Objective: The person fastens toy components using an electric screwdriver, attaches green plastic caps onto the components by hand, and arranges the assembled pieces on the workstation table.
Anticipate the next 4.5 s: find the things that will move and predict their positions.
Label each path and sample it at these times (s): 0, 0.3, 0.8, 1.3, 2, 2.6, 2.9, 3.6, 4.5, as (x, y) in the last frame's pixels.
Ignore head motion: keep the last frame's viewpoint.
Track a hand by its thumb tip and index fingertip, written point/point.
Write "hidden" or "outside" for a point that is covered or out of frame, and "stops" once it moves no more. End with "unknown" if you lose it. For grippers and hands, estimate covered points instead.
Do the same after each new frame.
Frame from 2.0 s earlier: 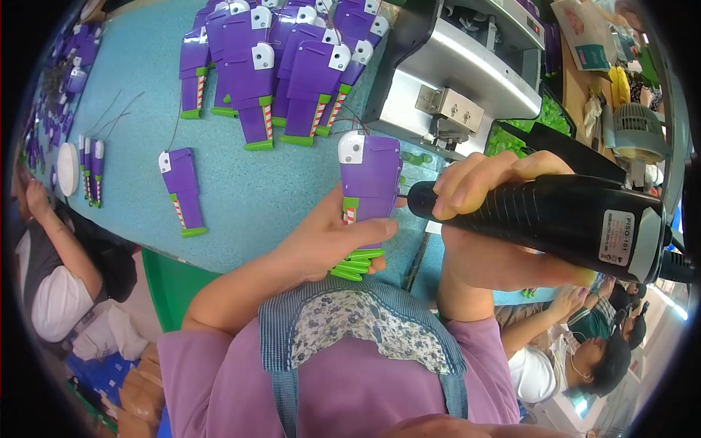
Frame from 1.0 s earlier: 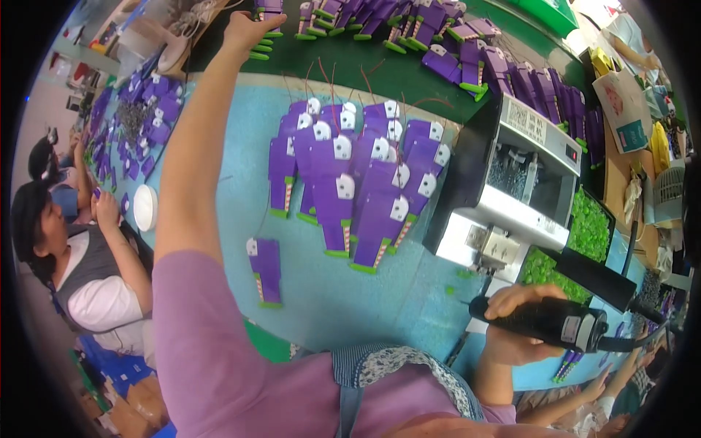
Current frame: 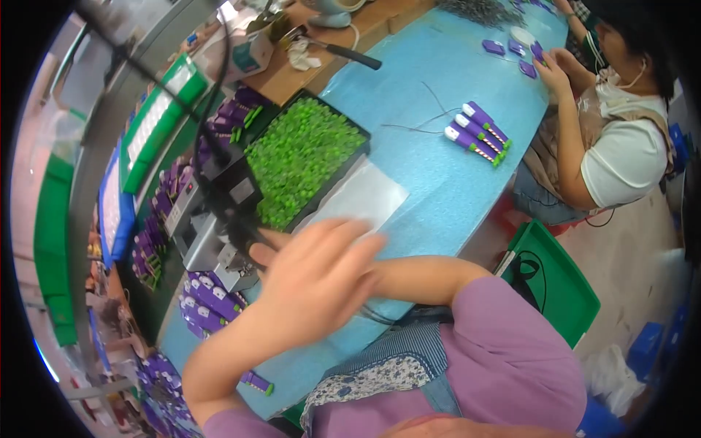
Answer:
black electric screwdriver: (239, 228) (240, 198) (237, 203) (277, 210) (293, 223) (294, 228) (292, 228) (288, 231) (207, 279)
bunch of purple toy legs: (478, 132) (497, 121) (474, 115) (253, 344) (249, 354) (242, 349) (237, 350) (293, 352) (292, 308)
purple toy leg: (255, 381) (255, 381) (255, 381) (255, 381) (255, 381) (243, 369) (236, 365) (290, 356) (291, 314)
left hand: (373, 264)/(386, 226) (480, 163)/(515, 136) (481, 135)/(495, 121) (263, 360)/(266, 344) (256, 373)/(237, 362) (260, 346)/(235, 360) (254, 347)/(221, 364) (313, 361)/(283, 356) (297, 313)/(299, 289)
right hand: (289, 231)/(271, 234) (258, 239)/(246, 239) (256, 227)/(258, 243) (284, 195)/(270, 218) (297, 192)/(275, 214) (297, 195)/(276, 216) (295, 195)/(275, 216) (295, 201)/(265, 216) (200, 289)/(185, 264)

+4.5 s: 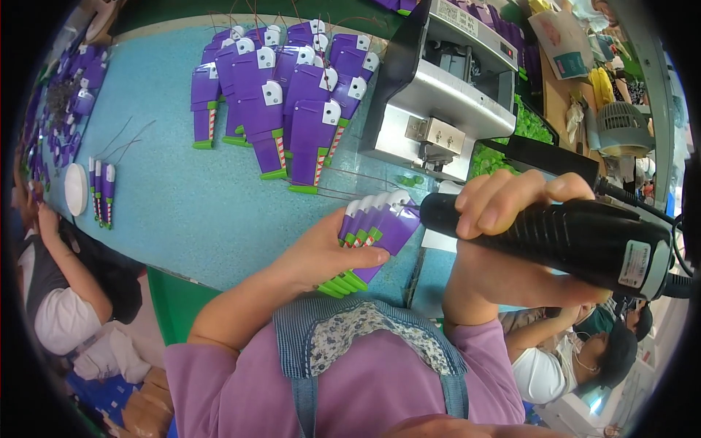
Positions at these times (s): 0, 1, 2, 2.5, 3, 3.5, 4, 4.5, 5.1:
black electric screwdriver: (548, 234) (545, 211) (540, 211) (511, 218) (515, 226) (546, 206) (496, 227) (567, 260) (559, 199)
bunch of purple toy legs: (372, 232) (383, 232) (390, 231) (383, 237) (385, 240) (391, 236) (383, 242) (387, 221) (372, 219)
purple toy leg: (347, 224) (358, 222) (364, 221) (368, 223) (369, 225) (367, 221) (371, 225) (356, 211) hidden
left hand: (390, 256)/(382, 213) (402, 253)/(394, 210) (409, 253)/(400, 207) (408, 260)/(402, 217) (410, 264)/(404, 221) (410, 261)/(401, 210) (411, 269)/(406, 217) (405, 241)/(390, 197) (397, 249)/(385, 226)
right hand: (600, 312)/(561, 177) (605, 294)/(560, 154) (605, 280)/(554, 148) (573, 284)/(503, 168) (576, 286)/(506, 172) (608, 288)/(568, 142) (562, 286)/(488, 175) (607, 342)/(608, 217) (608, 280)/(573, 134)

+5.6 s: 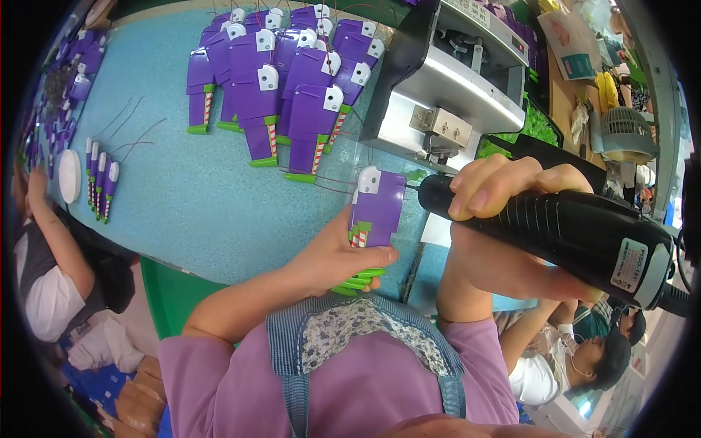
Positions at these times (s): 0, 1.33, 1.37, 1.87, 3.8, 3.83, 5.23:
black electric screwdriver: (548, 227) (545, 209) (553, 206) (542, 218) (540, 244) (541, 249) (500, 207)
bunch of purple toy legs: (375, 219) (376, 212) (375, 211) (370, 208) (355, 201) (348, 201) outside
left hand: (397, 256)/(384, 222) (397, 249)/(390, 217) (397, 248)/(391, 217) (393, 241)/(390, 217) (381, 242)/(379, 208) (374, 239)/(370, 202) (119, 173)/(92, 146)
right hand: (592, 317)/(554, 169) (603, 295)/(552, 142) (609, 293)/(561, 134) (593, 295)/(537, 157) (592, 307)/(549, 172) (595, 307)/(558, 179) (530, 243)/(496, 165)

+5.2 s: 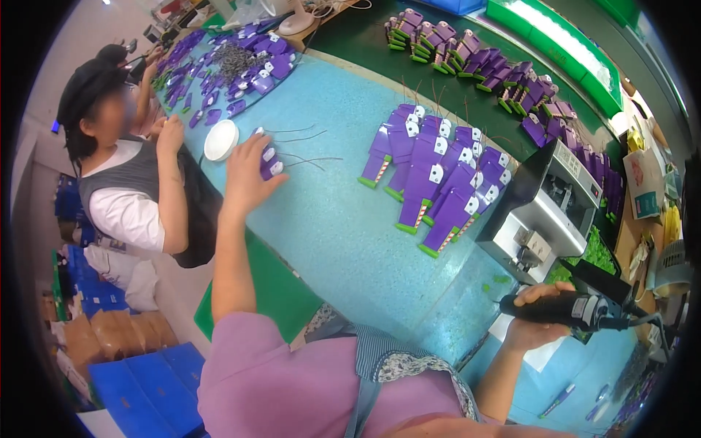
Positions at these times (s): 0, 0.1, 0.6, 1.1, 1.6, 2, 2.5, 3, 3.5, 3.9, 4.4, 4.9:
black electric screwdriver: (553, 309) (558, 309) (548, 312) (549, 318) (549, 315) (551, 317) (556, 314) (517, 324) (520, 315) (545, 297) (602, 289) (562, 324)
bunch of purple toy legs: (266, 160) (264, 163) (343, 233) (348, 253) (355, 260) (363, 267) (368, 271) (441, 305) (462, 314) (455, 321) (458, 296) (462, 304)
left hand: (282, 171)/(272, 137) (270, 181)/(258, 147) (342, 248)/(327, 203) (340, 246)/(324, 205) (349, 262)/(335, 228) (355, 270)/(350, 244) (365, 281)/(358, 241) (425, 325)/(454, 291) (449, 338)/(481, 312) (440, 341)/(474, 322) (471, 310)/(472, 280) (481, 319)/(481, 292)
right hand: (567, 336)/(560, 279) (564, 334)/(557, 278) (559, 343)/(556, 278) (555, 349)/(555, 285) (557, 347)/(554, 282) (554, 348)/(550, 282) (563, 345)/(556, 281) (462, 351)/(505, 294) (473, 336)/(511, 285) (507, 306)/(530, 270) (612, 358)/(613, 248) (573, 391)/(573, 289)

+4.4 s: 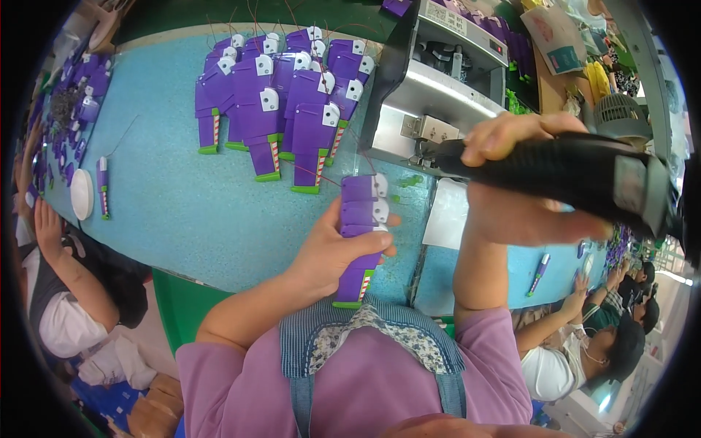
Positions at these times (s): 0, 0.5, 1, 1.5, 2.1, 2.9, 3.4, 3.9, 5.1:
black electric screwdriver: (559, 173) (521, 242) (512, 227) (531, 235) (510, 233) (519, 249) (539, 207) (522, 220) (516, 225)
bunch of purple toy legs: (363, 228) (373, 233) (376, 231) (374, 229) (371, 223) (372, 221) (371, 220) (384, 239) (388, 236)
left hand: (387, 238)/(375, 199) (403, 243)/(392, 208) (403, 235)/(392, 207) (401, 246)/(389, 197) (400, 237)/(383, 190) (398, 236)/(382, 195) (397, 234)/(380, 193) (408, 257)/(398, 204) (414, 251)/(403, 206)
right hand: (602, 262)/(560, 114) (563, 324)/(516, 189) (564, 304)/(510, 164) (588, 306)/(538, 170) (566, 303)/(510, 172) (573, 325)/(522, 200) (607, 278)/(549, 145) (585, 294)/(525, 155) (570, 305)/(510, 174)

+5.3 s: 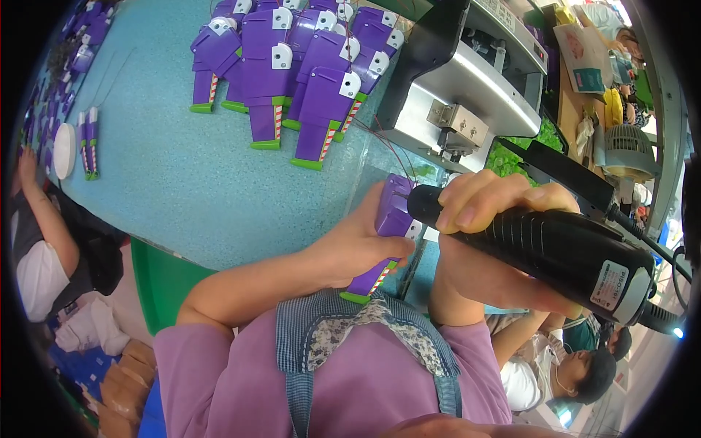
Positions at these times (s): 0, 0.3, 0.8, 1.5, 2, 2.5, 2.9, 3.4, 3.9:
black electric screwdriver: (533, 241) (563, 233) (553, 271) (555, 270) (545, 51) (523, 74) stops
bunch of purple toy legs: (390, 228) (394, 223) (391, 221) (390, 221) (355, 265) (272, 63) (335, 69) stops
purple toy leg: hidden hidden hidden hidden hidden hidden (291, 73) (272, 92) (330, 148)
left hand: (417, 248)/(407, 197) (419, 244)/(411, 196) (421, 221)/(404, 190) (415, 224)/(404, 193) (307, 216)/(378, 227) (291, 54)/(258, 39) (292, 88)/(257, 46) (254, 101)/(245, 74) (315, 156)/(314, 123)
right hand: (573, 329)/(545, 190) (605, 324)/(593, 179) (594, 360)/(597, 219) (600, 363)/(612, 230) (606, 66)/(579, 39) (576, 155)/(560, 121) (527, 199)/(539, 192) (508, 149)/(515, 140) (564, 167)/(557, 162)

